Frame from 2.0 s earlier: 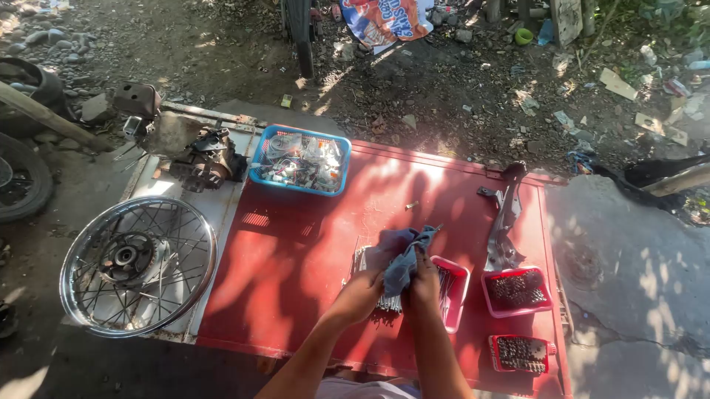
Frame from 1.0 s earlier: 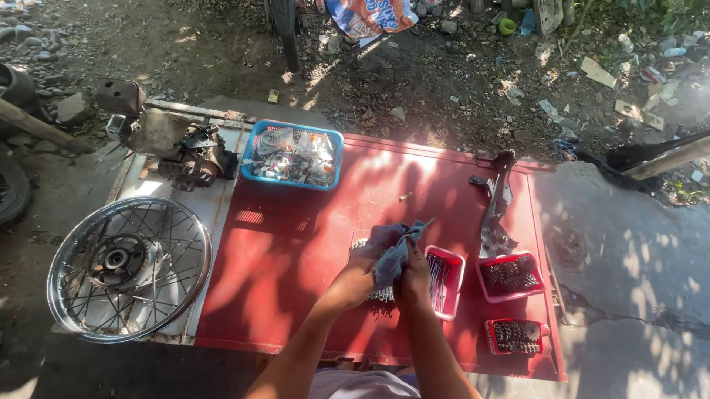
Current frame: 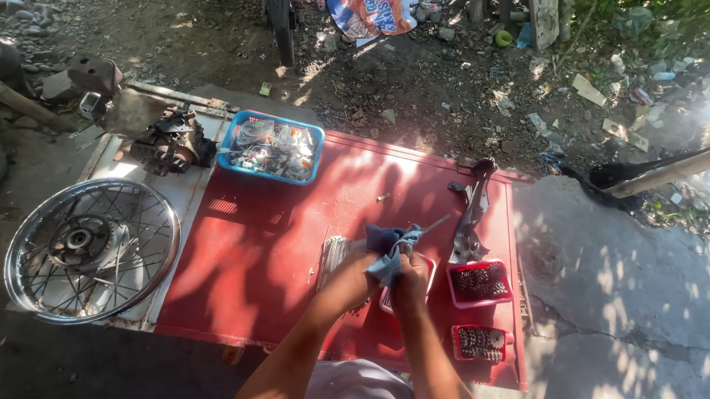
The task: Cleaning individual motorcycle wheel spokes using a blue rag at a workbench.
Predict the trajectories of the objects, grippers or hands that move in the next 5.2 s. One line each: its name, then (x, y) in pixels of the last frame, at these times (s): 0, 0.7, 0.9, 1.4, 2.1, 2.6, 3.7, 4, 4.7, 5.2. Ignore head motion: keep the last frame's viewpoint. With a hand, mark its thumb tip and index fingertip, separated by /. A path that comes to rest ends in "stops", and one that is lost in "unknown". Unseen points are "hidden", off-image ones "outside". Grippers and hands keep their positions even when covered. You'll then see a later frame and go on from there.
blue rag: (389, 250) (423, 238) (404, 248) (399, 242) (409, 245) (418, 234) (412, 242) (400, 256) (390, 285) (426, 251)
metal wheel spoke: (422, 232) (415, 244) (418, 237) (431, 218) (420, 240) (417, 238) (409, 262) (392, 250) (363, 234) (398, 249)
left hand: (388, 261)/(390, 275) (391, 255)/(378, 267) (392, 257)/(382, 276) (387, 250)/(387, 274) (394, 256)/(379, 284) (395, 250)/(390, 276) (390, 290)/(385, 298) (362, 250)/(376, 249) (326, 199)/(340, 213) (365, 246)/(370, 257)
right hand: (398, 253)/(392, 256) (413, 247)/(409, 250) (419, 249)/(419, 252) (405, 240)/(397, 240) (412, 236)/(407, 236) (419, 234)/(411, 225) (446, 230)/(428, 233) (415, 241)/(399, 240) (396, 250)/(388, 255) (463, 222)/(450, 230)

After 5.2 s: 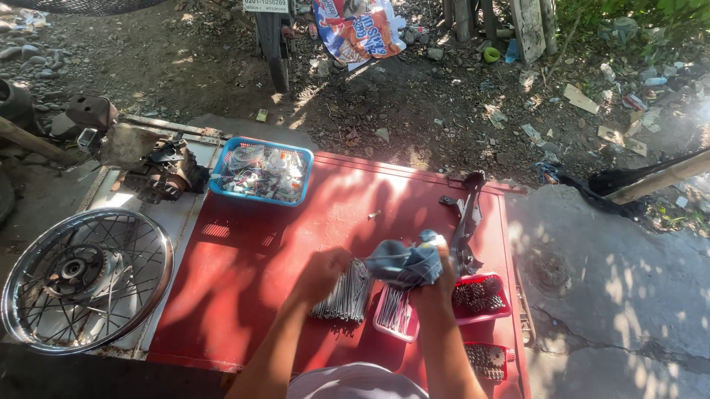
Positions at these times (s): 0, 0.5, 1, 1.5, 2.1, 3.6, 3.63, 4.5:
blue rag: (405, 262) (416, 253) (402, 255) (373, 281) (341, 313) (403, 317) (401, 316) (417, 284)
metal wheel spoke: (377, 262) (400, 271) (384, 272) (358, 295) (312, 275) (375, 236) (376, 233) (416, 278)
left hand: (344, 260)/(350, 270) (380, 288)/(365, 308) (363, 296)/(342, 315) (328, 309)/(310, 330) (283, 238)/(281, 256) (378, 241)/(387, 259) (379, 242)/(387, 258) (422, 282)/(433, 282)
right hand: (440, 231)/(428, 239) (422, 246)/(421, 250) (414, 250)/(419, 255) (394, 265)/(386, 279) (346, 292)/(347, 310) (388, 304)/(388, 313) (391, 300)/(390, 307) (426, 255)/(422, 269)

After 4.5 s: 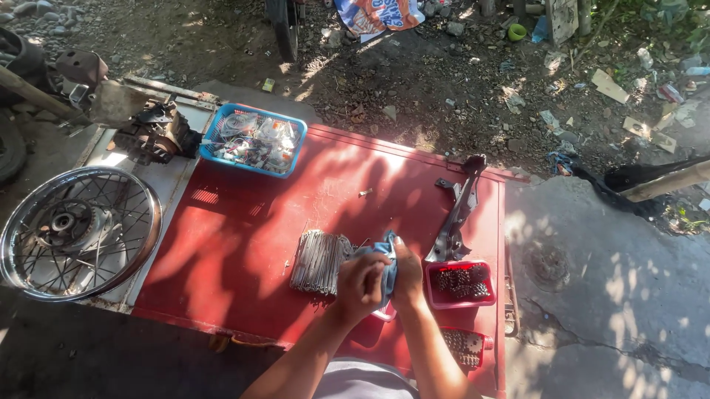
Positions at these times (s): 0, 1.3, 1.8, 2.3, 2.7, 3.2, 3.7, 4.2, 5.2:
blue rag: (384, 266) (312, 242) (344, 232) (333, 232) (335, 230) (345, 235) (312, 261) (324, 259) (334, 228)
metal wheel spoke: (379, 259) (315, 218) (336, 236) (350, 217) (346, 208) (357, 224) (304, 235) (313, 201) (377, 203)
left hand: (380, 264)/(391, 265) (309, 247)/(312, 261) (307, 246)/(315, 259) (313, 240)/(320, 260) (310, 236)/(322, 254) (313, 243)/(315, 262) (291, 224)/(297, 250) (297, 232)/(301, 256) (289, 208)/(297, 199)
right hand: (397, 237)/(390, 252) (314, 238)/(308, 239) (366, 220)/(358, 219) (346, 228)/(340, 229) (333, 235)/(330, 234) (361, 230)/(354, 241) (308, 254)/(305, 253) (338, 228)/(332, 256) (364, 200)/(364, 196)

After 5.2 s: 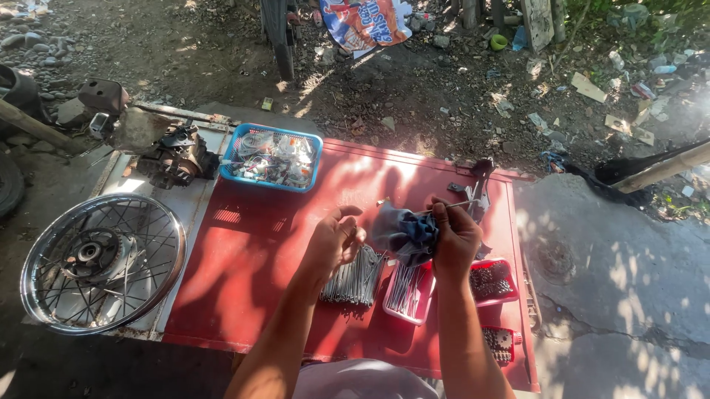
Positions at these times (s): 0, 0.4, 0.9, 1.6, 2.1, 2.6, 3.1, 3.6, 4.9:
blue rag: (404, 234) (403, 251) (404, 257) (423, 250) (421, 251) (431, 257) (430, 261) (424, 258) (418, 260)
metal wheel spoke: (446, 207) (449, 219) (440, 225) (475, 224) (480, 224) (483, 229) (484, 225) (467, 229) (453, 226)
left hand: (351, 219)/(358, 210) (354, 214)/(365, 217) (360, 215)/(375, 220) (380, 250)/(380, 252) (383, 257)/(380, 260) (383, 277)/(379, 286) (382, 231)/(386, 236) (381, 237)/(399, 206) (385, 237)/(391, 209)
right hand: (433, 205)/(432, 201) (443, 222)/(442, 210) (442, 228)/(441, 224) (493, 222)/(493, 217) (491, 221)/(490, 218) (494, 219)/(488, 217) (501, 227)/(505, 220) (481, 227)/(483, 226) (461, 224)/(449, 212)

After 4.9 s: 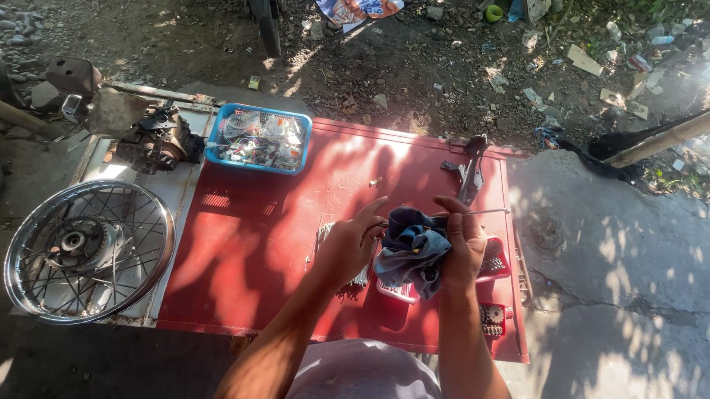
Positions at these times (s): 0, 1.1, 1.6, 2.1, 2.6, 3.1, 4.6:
blue rag: (413, 250) (406, 258) (400, 263) (388, 272) (386, 272) (388, 271) (438, 267)
metal wheel spoke: (448, 215) (447, 218) (445, 213) (422, 208) (423, 197) (432, 205) (466, 196)
left hand: (378, 228)/(384, 199) (380, 230)/(387, 203) (380, 233)/(389, 212) (376, 244)/(386, 223) (375, 247)/(374, 201) (386, 250)/(381, 204) (443, 244)/(443, 215)
right hand: (456, 213)/(444, 200) (439, 216)/(432, 212) (426, 220)/(424, 214) (395, 224)/(389, 209) (387, 229)/(381, 221) (379, 237)/(393, 241) (452, 221)/(440, 210)

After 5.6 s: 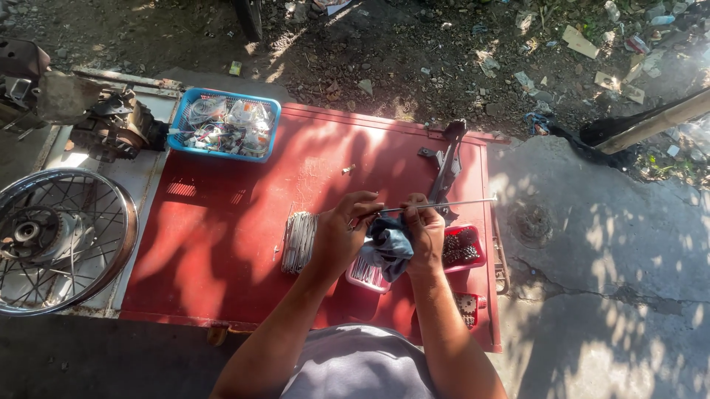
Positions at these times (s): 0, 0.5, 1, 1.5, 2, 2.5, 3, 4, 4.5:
blue rag: (388, 245) (387, 247) (389, 248) (384, 251) (377, 252) (373, 244) (359, 262) (326, 254) (321, 255)
metal wheel spoke: (437, 205) (420, 201) (426, 205) (418, 212) (411, 215) (394, 212) (367, 226) (324, 243) (320, 237)
left hand: (376, 217)/(378, 199) (380, 218)/(379, 189) (384, 227)/(388, 193) (383, 223)/(387, 186) (378, 217)/(377, 187) (363, 230)/(369, 221) (350, 231)/(355, 234) (318, 241)/(323, 245) (315, 241)/(318, 237)
right hand: (409, 207)/(403, 203) (408, 210)/(410, 188) (425, 204)/(409, 213) (422, 207)/(402, 219) (401, 211)/(387, 224) (374, 213)/(377, 224) (359, 242)/(360, 243) (333, 250)/(331, 243) (321, 245)/(322, 238)

